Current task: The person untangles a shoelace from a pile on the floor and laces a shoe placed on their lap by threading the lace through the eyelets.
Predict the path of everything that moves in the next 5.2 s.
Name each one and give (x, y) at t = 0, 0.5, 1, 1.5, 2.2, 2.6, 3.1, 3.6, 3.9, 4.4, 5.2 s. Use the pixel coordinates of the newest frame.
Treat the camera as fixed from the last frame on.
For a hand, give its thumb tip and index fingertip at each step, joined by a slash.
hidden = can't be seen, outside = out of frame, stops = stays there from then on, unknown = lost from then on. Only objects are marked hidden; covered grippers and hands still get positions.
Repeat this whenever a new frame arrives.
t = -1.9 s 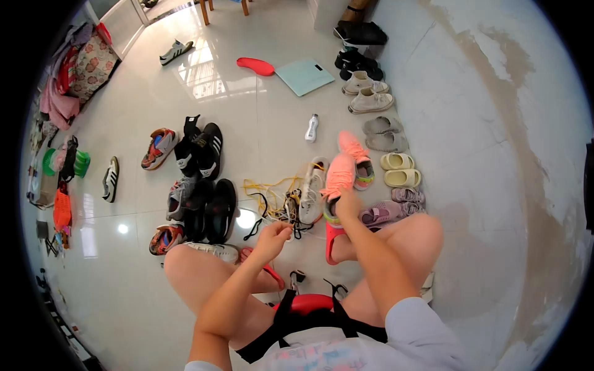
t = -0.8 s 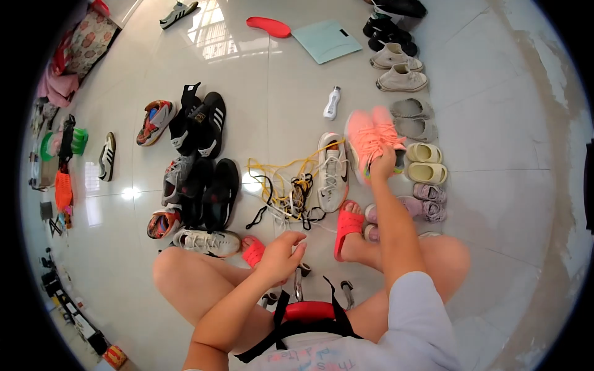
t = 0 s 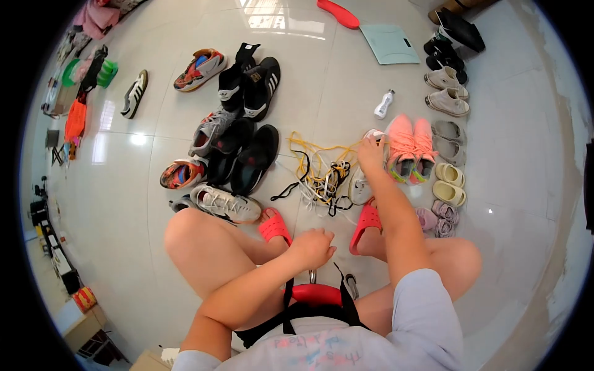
yellow shoelace: (339, 151) (284, 207) outside outside outside outside outside outside (198, 358) (139, 293) (125, 240)
multicolored orange sneaker with blue tongue: (184, 173) (184, 173) (184, 173) (184, 173) (184, 173) (184, 173) (184, 173) (184, 173) (184, 173) (184, 173) (171, 178)
left hand: (333, 250)/(329, 237) (304, 215)/(287, 186) (271, 224)/(273, 228) outside (217, 330)/(188, 316) (255, 297)/(264, 295) (217, 286)/(235, 289) (202, 321)/(226, 323) (161, 319)/(175, 312) (185, 255)/(191, 255) (161, 219)/(165, 220)
right hand: (361, 150)/(363, 145) (301, 198)/(299, 197) (461, 370)/(444, 368) (291, 360)/(296, 350) (275, 361)/(269, 358) (342, 357)/(327, 362) (412, 303)/(401, 316) (254, 342)/(249, 329) (237, 315)/(236, 310) (186, 241)/(181, 241) (179, 157)/(184, 157)

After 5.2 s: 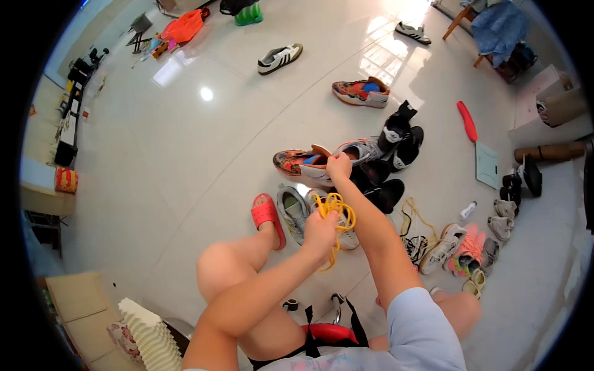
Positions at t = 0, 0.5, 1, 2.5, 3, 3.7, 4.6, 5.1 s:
yellow shoelace: (334, 212) (369, 285) (370, 348) outside outside (349, 347) (398, 345) outside
multicolored orange sneaker with blue tongue: (304, 165) (406, 265) (412, 347) outside stops
left hand: (335, 209)/(337, 212) (385, 291)/(385, 285) (373, 354)/(383, 336) outside outside/(339, 369) (312, 361)/(327, 353) (369, 366)/(375, 357) outside
right hand: (332, 156)/(334, 159) (394, 309)/(415, 294) (401, 362)/(413, 357) outside (448, 370)/outside (446, 333)/(447, 331) (475, 344)/(467, 349) outside/(433, 362)

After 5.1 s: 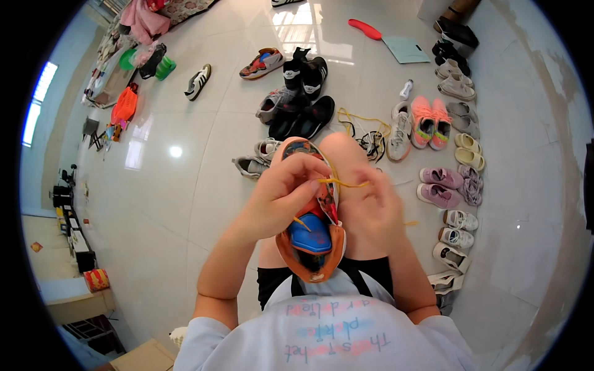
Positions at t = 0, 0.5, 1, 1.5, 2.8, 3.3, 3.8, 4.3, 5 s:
yellow shoelace: (339, 183) (357, 150) (346, 138) (402, 201) (318, 179) (318, 180) (345, 179) (335, 186) (299, 181)
multicolored orange sneaker with blue tongue: (311, 221) (316, 224) (314, 225) (312, 213) (310, 209) (311, 209) (308, 208) (312, 215) (305, 209)
left hand: (314, 179)/(325, 170) (313, 151)/(327, 126) (321, 142)/(336, 120) (332, 184)/(339, 164) (309, 184)/(307, 180) (309, 183)/(308, 180) (287, 183)/(285, 180) (309, 193)/(307, 191) (278, 220)/(275, 218)
right hand: (346, 205)/(355, 174) (340, 212)/(338, 200) (334, 208)/(325, 197) (347, 189)/(349, 183) (332, 181)/(329, 177) (324, 190)/(322, 181) (320, 197)/(319, 172) (332, 203)/(335, 175) (316, 210)/(317, 178)

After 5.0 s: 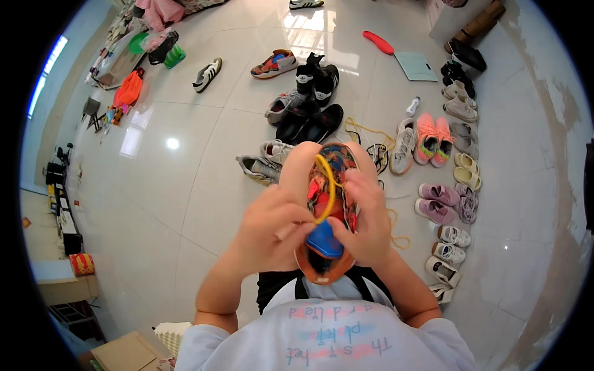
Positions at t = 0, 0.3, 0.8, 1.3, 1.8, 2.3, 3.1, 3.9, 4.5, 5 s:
yellow shoelace: (331, 185) (341, 187) (340, 185) (391, 211) (389, 207) (329, 189) (310, 183) (230, 181) (331, 189) (333, 189)
left hand: (306, 222)/(304, 220) (322, 228)/(317, 221) (323, 189)/(316, 179) (313, 186)/(316, 182) (314, 185)/(316, 180) (314, 173)/(315, 178) (295, 184)/(295, 170) (137, 179)/(145, 197) (293, 182)/(296, 171) (317, 189)/(311, 189)
right hand: (338, 215)/(346, 184) (338, 227)/(332, 217) (344, 188)/(344, 184) (330, 192)/(333, 192) (324, 190)/(328, 192) (317, 193)/(323, 184) (320, 188)/(322, 184) (317, 196)/(321, 187) (371, 198)/(372, 191) (343, 212)/(349, 186)

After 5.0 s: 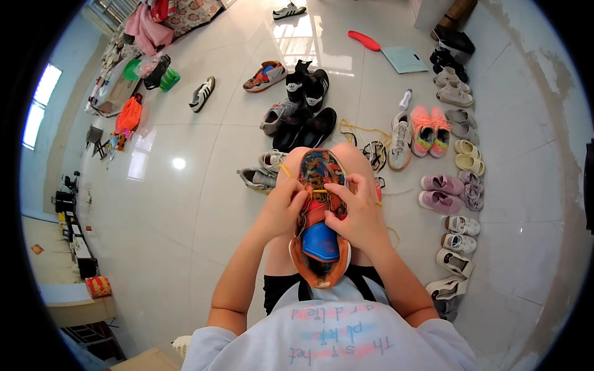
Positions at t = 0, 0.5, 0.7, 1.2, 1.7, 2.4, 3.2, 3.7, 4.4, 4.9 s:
yellow shoelace: (319, 191) (314, 186) (333, 184) (295, 188) (304, 170) (327, 173) (312, 162) (310, 170) (311, 166) (305, 190)
multicolored orange sneaker with blue tongue: (320, 218) (313, 214) (313, 214) (313, 214) (313, 214) (313, 214) (314, 225) (307, 215) (309, 221) (308, 212)
left hand: (305, 193)/(300, 194) (257, 179)/(256, 187) (264, 171)/(264, 175) (342, 207)/(348, 203) (237, 172)/(244, 174) (298, 181)/(303, 202) (275, 169)/(289, 167) (295, 191)/(300, 181) (304, 192)/(307, 184) (274, 203)/(274, 195)
right hand: (331, 212)/(333, 187) (366, 202)/(368, 193) (403, 186)/(395, 182) (359, 202)/(349, 196) (470, 173)/(470, 162) (440, 132)/(424, 114) (299, 194)/(288, 178) (312, 188)/(310, 177) (303, 197)/(301, 189) (337, 174)/(340, 180)

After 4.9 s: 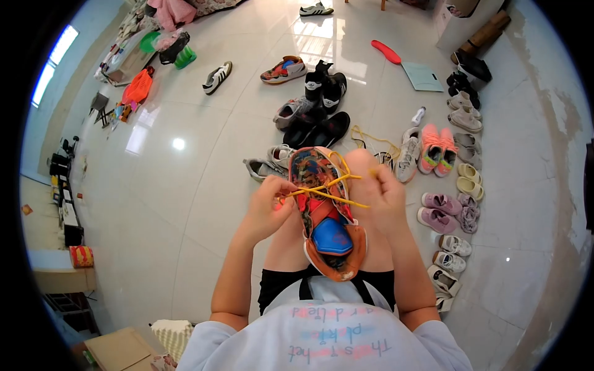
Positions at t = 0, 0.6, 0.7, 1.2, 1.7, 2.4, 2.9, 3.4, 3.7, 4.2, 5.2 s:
yellow shoelace: (327, 188) (327, 195) (318, 196) (323, 192) (364, 197) (330, 190) (312, 192) (319, 192) (330, 191) (325, 157) (348, 137)
multicolored orange sneaker with blue tongue: (325, 211) (322, 216) (324, 217) (337, 216) stops
left hand: (292, 197)/(293, 189) (269, 199)/(272, 208) (243, 193)/(249, 206) (236, 166)/(244, 171) (396, 241)/(395, 236) (238, 133)/(248, 150) (240, 147)/(248, 156) (268, 154)/(256, 128) (391, 193)/(402, 187) (210, 119)/(219, 133) (357, 80)/(359, 89)
right hand: (363, 178)/(363, 184) (341, 210)/(346, 202) (344, 210)/(350, 203) (359, 224)/(363, 223) (465, 178)/(447, 195) (428, 176)/(421, 189) (353, 214)/(363, 212) (355, 201)/(362, 211) (418, 173)/(401, 190) (448, 180)/(441, 187) (321, 213)/(323, 199)

